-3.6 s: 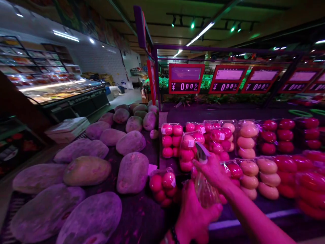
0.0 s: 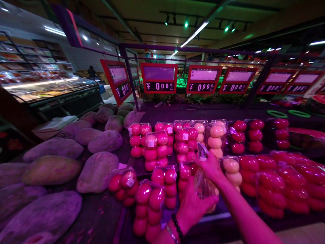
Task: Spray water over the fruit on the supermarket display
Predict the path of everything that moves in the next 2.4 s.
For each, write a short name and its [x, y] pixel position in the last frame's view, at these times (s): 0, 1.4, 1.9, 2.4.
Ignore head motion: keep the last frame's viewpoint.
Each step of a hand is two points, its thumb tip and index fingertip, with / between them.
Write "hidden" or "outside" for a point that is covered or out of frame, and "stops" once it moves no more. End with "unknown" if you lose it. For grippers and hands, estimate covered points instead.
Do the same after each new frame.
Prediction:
clear spray bottle: [204, 179] outside outside hidden
right hand: [193, 156]/[194, 153] [248, 242]/[241, 234] [250, 228]/[242, 221] unknown

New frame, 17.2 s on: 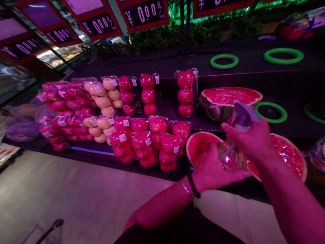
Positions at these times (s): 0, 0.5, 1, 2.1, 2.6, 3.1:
clear spray bottle: [236, 142] [251, 127] [279, 193] outside outside [312, 225]
left hand: [254, 177]/[223, 147] [272, 161]/[235, 138] outside/[261, 196] outside outside outside/[281, 212]

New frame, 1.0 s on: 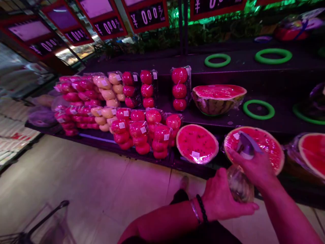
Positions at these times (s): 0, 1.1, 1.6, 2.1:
clear spray bottle: [242, 173] outside [299, 243] [272, 204]
left hand: [263, 213]/[231, 177] outside outside/[277, 238] outside/[252, 197]
right hand: [230, 148]/[235, 144] [291, 215]/[287, 208] [287, 206]/[284, 201] [265, 175]/[263, 176]

